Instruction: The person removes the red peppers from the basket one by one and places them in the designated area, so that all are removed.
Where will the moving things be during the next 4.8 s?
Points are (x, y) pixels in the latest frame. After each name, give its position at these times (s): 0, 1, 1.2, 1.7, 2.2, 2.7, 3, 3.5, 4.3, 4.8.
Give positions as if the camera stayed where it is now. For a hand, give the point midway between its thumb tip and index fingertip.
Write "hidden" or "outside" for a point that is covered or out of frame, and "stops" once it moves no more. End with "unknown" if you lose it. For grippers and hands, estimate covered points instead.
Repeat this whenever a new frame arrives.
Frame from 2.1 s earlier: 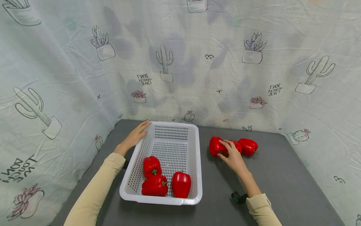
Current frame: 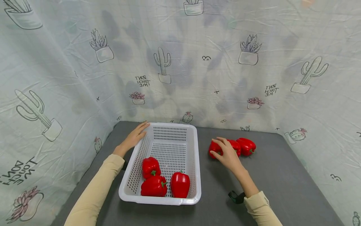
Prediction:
red bell pepper: (180, 185) (180, 185) (180, 185) (180, 185) (180, 185) (180, 185) (179, 184) (179, 184) (177, 182) (177, 176)
right hand: (210, 147) (187, 157) (182, 161) (172, 172) (170, 177) (170, 182) (171, 183) (171, 183) (170, 180) (172, 174)

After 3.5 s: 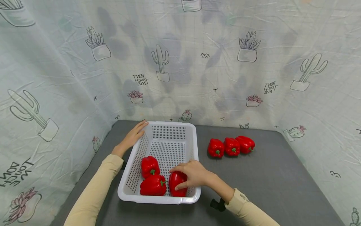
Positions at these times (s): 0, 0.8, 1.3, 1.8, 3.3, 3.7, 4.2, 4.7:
red bell pepper: (178, 183) (176, 181) (176, 175) (180, 166) (223, 153) (232, 155) (241, 158) (250, 161)
right hand: (170, 182) (170, 179) (171, 174) (177, 165) (224, 152) (233, 153) (243, 156) (252, 158)

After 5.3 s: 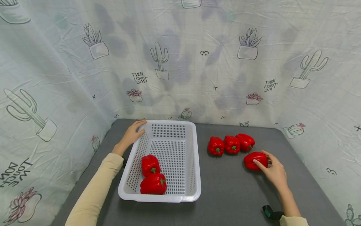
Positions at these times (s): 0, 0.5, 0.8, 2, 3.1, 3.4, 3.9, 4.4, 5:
right hand: (258, 156) (258, 154) (258, 154) (259, 150) (228, 142) (217, 141) (197, 141) (183, 140) (170, 137)

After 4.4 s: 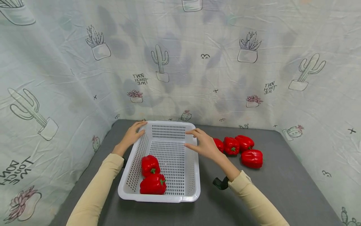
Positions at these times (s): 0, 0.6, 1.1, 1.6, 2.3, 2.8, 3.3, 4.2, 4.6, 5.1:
red bell pepper: (150, 165) (150, 165) (150, 165) (150, 165) (150, 165) (150, 165) (150, 165) (152, 162) (154, 159) (158, 150)
right hand: (183, 140) (170, 137) (160, 141) (151, 148) (147, 157) (148, 160) (147, 163) (148, 159) (150, 156) (155, 147)

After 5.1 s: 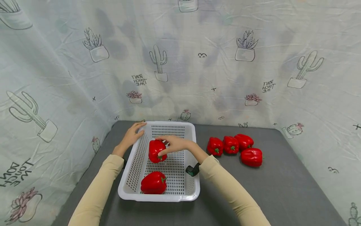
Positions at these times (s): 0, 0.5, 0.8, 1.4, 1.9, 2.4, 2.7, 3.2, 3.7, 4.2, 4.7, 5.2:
red bell pepper: (157, 151) (163, 148) (166, 146) (173, 143) (181, 141) (191, 138) (195, 138) (204, 140) (212, 144) (221, 149) (227, 155) (231, 160)
right hand: (154, 148) (160, 145) (164, 143) (172, 141) (181, 138) (192, 136) (196, 136) (206, 138) (214, 143) (223, 148) (229, 155) (233, 159)

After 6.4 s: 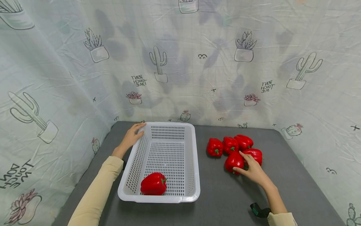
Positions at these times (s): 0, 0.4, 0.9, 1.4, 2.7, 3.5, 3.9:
right hand: (236, 162) (237, 161) (237, 158) (225, 150) (182, 156) (157, 176) (152, 182)

